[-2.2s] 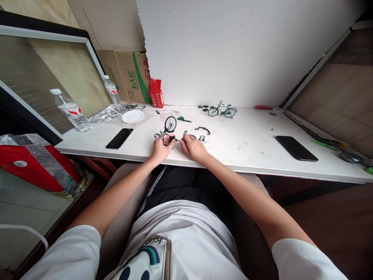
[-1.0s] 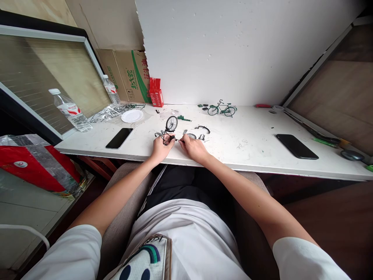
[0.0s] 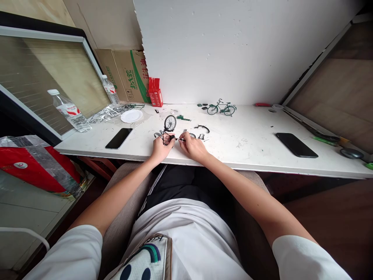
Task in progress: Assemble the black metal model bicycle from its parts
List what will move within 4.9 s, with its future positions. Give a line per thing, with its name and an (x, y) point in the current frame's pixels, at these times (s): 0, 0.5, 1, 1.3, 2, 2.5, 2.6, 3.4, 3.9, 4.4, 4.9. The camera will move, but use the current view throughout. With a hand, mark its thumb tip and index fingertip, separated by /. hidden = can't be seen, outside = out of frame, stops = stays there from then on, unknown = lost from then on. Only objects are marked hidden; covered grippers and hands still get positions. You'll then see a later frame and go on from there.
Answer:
black model bicycle: (167, 134) (167, 134) (167, 133) (170, 133) (174, 135) stops
small screwdriver: (181, 139) (180, 140) (182, 138) (188, 129) (188, 138) stops
right hand: (180, 141)/(181, 137) (179, 142)/(181, 140) (182, 137)/(183, 139) (188, 130)/(190, 137) (183, 139)/(187, 139) stops

